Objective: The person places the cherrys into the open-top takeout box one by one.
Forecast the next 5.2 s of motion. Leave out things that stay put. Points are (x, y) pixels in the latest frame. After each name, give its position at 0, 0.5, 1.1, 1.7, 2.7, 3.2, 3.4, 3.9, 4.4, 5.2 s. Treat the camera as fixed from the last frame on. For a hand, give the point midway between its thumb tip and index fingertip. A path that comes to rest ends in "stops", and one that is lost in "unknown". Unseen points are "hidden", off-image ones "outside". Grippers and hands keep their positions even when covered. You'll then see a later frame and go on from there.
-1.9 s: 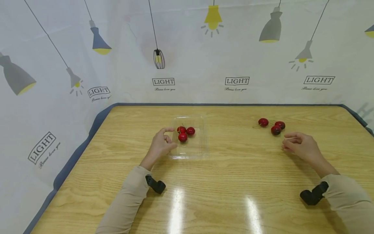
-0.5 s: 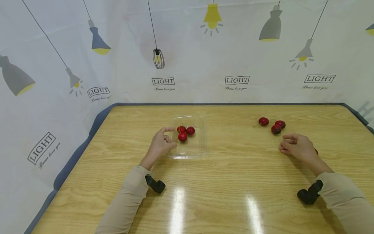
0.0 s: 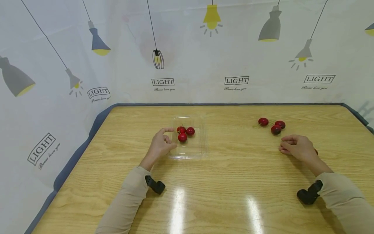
red cherry with stem: hidden hidden (298, 136) (298, 136) (288, 140) (284, 142) (284, 142) (283, 143) (283, 143) (275, 140)
right hand: (277, 140) (276, 141) (276, 142) (276, 143) (285, 135) (285, 133) (284, 133) (283, 132) (282, 132) (274, 130)

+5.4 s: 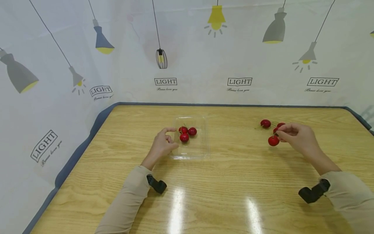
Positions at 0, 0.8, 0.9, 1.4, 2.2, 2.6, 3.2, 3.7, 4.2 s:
red cherry with stem: (273, 140) (258, 132) (255, 131) (241, 130) (219, 122) (208, 127) (199, 131) (194, 134) (193, 133)
right hand: (274, 131) (258, 123) (255, 122) (240, 121) (219, 113) (208, 117) (198, 121) (194, 124) (194, 123)

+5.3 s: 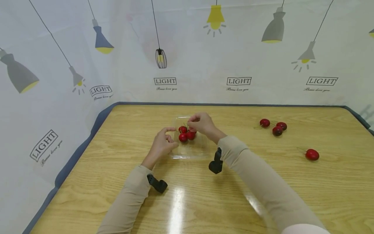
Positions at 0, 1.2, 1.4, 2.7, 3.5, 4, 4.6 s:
right hand: (189, 123) (190, 122) (190, 121) (209, 120) (239, 122) (261, 123) (283, 127)

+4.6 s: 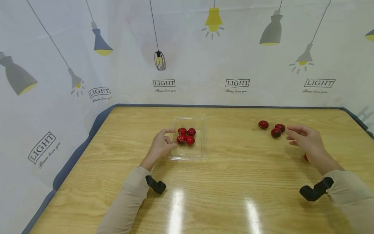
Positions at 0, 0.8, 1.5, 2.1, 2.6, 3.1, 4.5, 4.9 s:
right hand: (282, 128) (292, 135) (293, 142) (292, 145) (292, 146) (292, 146) (295, 142) (294, 141)

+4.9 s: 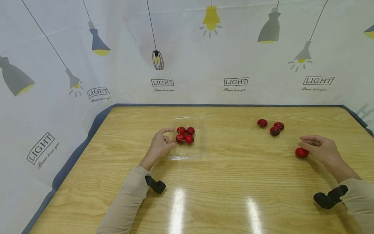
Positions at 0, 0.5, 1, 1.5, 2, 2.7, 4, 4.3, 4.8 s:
red cherry with stem: (302, 153) (297, 151) (296, 150) (293, 150) (289, 150) (282, 144) (259, 137) (256, 136) (243, 132)
right hand: (293, 139) (292, 138) (292, 137) (291, 137) (288, 137) (282, 133) (257, 127) (254, 125) (243, 120)

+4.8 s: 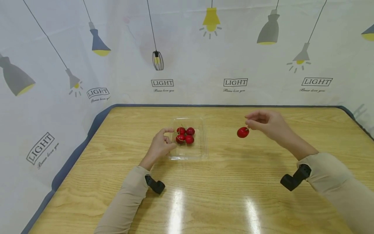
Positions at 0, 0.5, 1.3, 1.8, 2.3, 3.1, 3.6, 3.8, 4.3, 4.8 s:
red cherry with stem: (243, 132) (227, 133) (209, 131) (205, 123) (197, 118) (190, 126) (187, 128) (186, 128) (184, 131) (185, 133)
right hand: (243, 121) (227, 121) (207, 121) (204, 113) (196, 109) (189, 116) (186, 117) (186, 118) (185, 120) (185, 122)

